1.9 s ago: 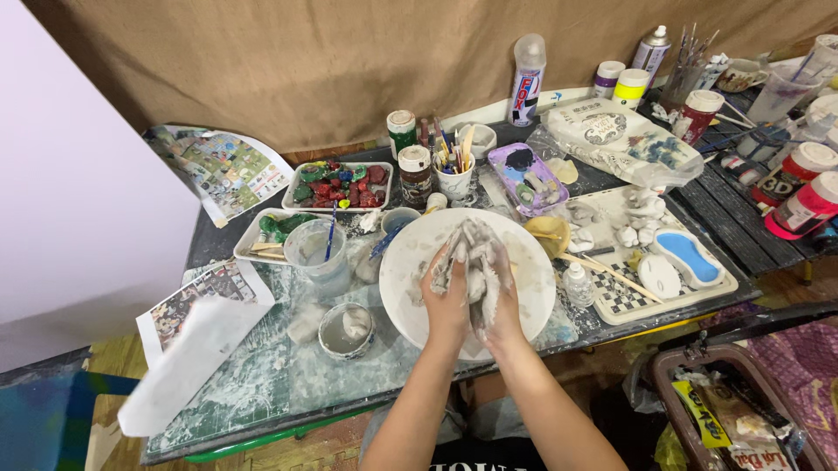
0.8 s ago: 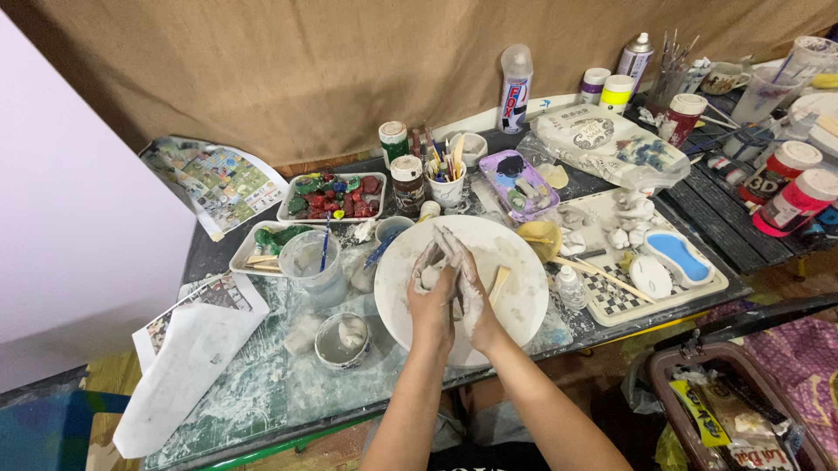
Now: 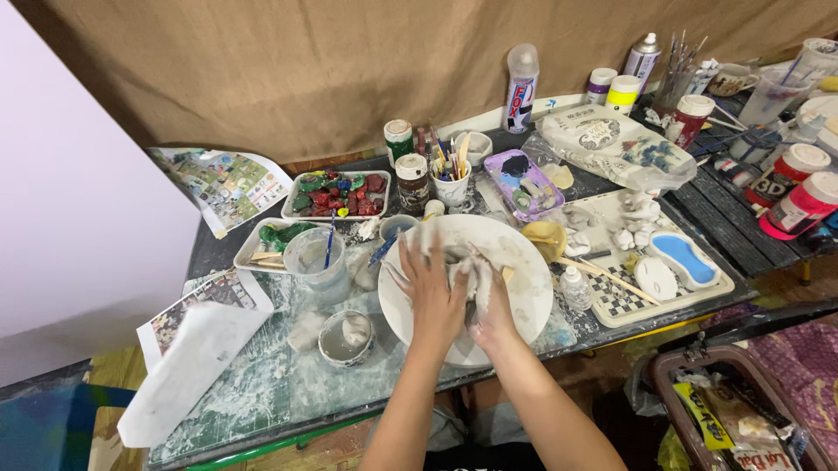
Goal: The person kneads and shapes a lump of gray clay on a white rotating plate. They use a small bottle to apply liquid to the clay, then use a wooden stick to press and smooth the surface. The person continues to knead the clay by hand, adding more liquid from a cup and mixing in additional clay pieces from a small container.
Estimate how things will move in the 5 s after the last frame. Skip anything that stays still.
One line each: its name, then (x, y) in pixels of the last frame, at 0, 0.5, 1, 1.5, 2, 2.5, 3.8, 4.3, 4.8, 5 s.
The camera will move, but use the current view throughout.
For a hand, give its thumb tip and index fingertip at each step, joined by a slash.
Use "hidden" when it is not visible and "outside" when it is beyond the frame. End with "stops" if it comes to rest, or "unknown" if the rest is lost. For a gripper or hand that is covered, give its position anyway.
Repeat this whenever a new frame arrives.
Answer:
lump of gray clay: (466, 279) (468, 267) (435, 263) (472, 279) (476, 271) (451, 267) (446, 282) (473, 288) (487, 281) (465, 285)
left hand: (468, 267)/(437, 236) (467, 270)/(446, 241) (449, 259)/(438, 241) (468, 263)/(448, 232) (484, 278)/(468, 248) (438, 256)/(416, 234) (429, 263)/(420, 245) (468, 270)/(416, 241) (469, 275)/(468, 252) (465, 278)/(460, 249)
right hand: (478, 252)/(464, 244) (494, 248)/(479, 236) (488, 266)/(496, 223) (484, 254)/(467, 251) (500, 255)/(479, 239) (484, 246)/(457, 233) (461, 290)/(469, 235) (485, 261)/(466, 256) (505, 248)/(488, 242) (491, 266)/(480, 252)

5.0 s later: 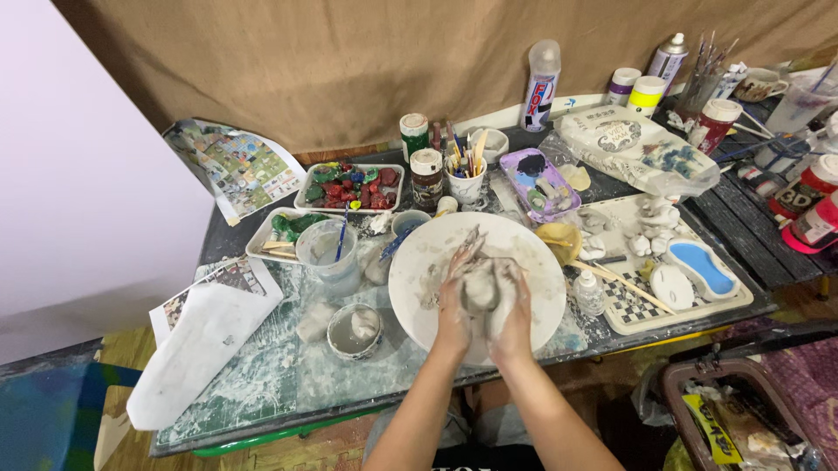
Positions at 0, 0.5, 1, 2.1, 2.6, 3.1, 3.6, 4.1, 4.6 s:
lump of gray clay: (481, 288) (472, 282) (474, 277) (460, 271) (478, 287) (487, 281) (486, 289) (482, 283) (467, 279)
left hand: (481, 281)/(477, 251) (461, 273)/(452, 253) (490, 289)/(461, 248) (469, 273)/(459, 245) (471, 278)/(450, 244) (496, 292)/(458, 249) (504, 306)/(481, 259) (501, 289)/(495, 272) (486, 280)/(478, 263)
right hand: (508, 270)/(497, 255) (491, 275)/(509, 241) (503, 267)/(484, 249) (472, 299)/(485, 233) (501, 272)/(493, 250) (504, 268)/(495, 262) (528, 266)/(497, 251) (528, 256)/(524, 231) (538, 250)/(526, 229)

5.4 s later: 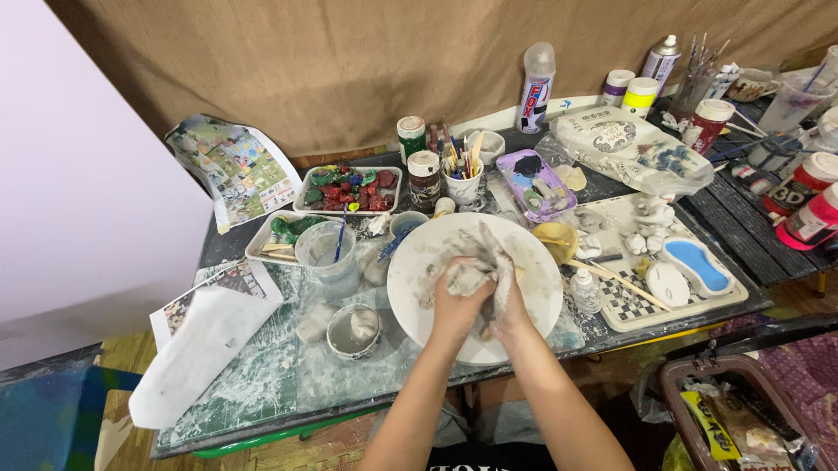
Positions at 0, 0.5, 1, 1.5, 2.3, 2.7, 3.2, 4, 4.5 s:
lump of gray clay: (467, 280) (483, 282) (472, 272) (471, 273) (498, 272) (457, 266) (464, 248) (414, 256) (449, 270)
left hand: (491, 284)/(480, 264) (463, 274)/(402, 253) (478, 261)/(466, 235) (473, 265)/(467, 247) (496, 282)/(469, 243) (465, 263)/(455, 245) (485, 286)/(449, 238) (424, 259)/(406, 232) (425, 253)/(453, 257)
right hand: (502, 250)/(478, 232) (495, 262)/(484, 255) (507, 262)/(491, 243) (488, 285)/(511, 237) (514, 246)/(495, 243) (464, 283)/(475, 244) (461, 239)/(459, 216) (419, 192)/(420, 193) (460, 279)/(473, 190)

